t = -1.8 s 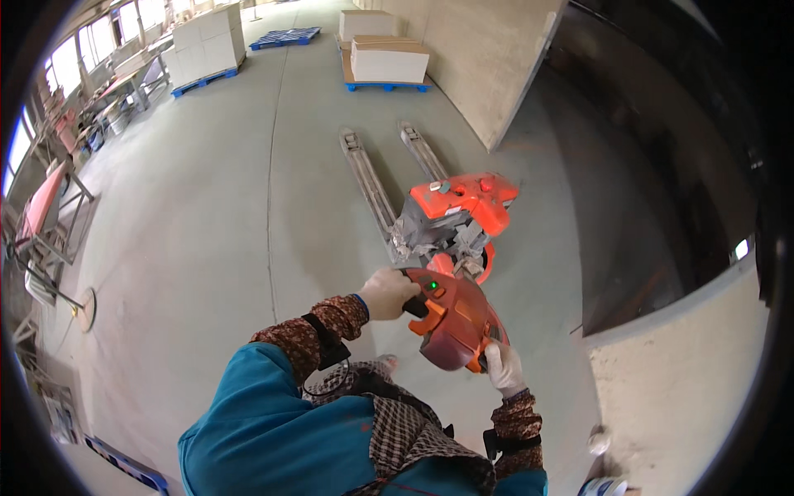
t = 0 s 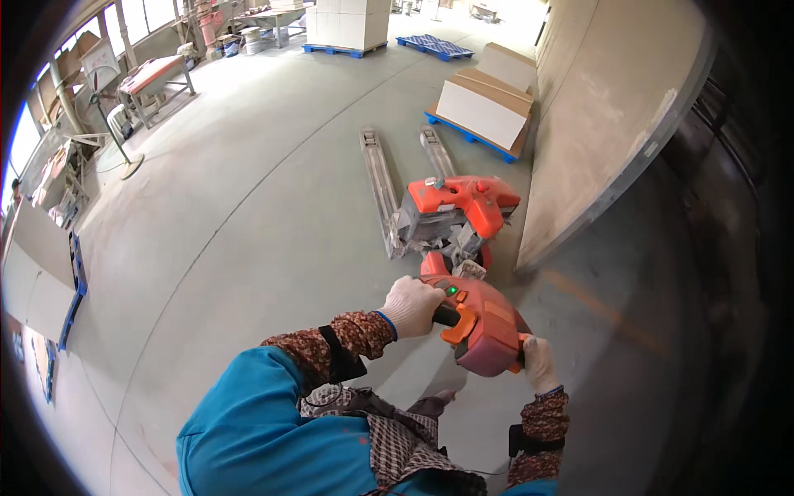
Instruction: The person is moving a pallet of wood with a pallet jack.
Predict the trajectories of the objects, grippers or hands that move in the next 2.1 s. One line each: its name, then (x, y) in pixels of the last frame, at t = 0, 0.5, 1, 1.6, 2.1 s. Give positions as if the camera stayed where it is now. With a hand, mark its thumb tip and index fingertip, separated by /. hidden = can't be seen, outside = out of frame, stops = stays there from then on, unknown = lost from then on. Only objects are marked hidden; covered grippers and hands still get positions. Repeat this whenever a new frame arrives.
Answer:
orange electric pallet jack: (449, 223) (488, 207) (470, 188) (512, 176) (518, 171)
left hand: (426, 317)/(433, 308) (484, 311)/(483, 298) (516, 287)/(510, 272) (562, 254)/(550, 244) (566, 242)/(553, 232)
right hand: (534, 337)/(512, 345) (575, 290)/(558, 299) (565, 241)/(555, 247) (578, 209)/(571, 209) (574, 194)/(567, 197)

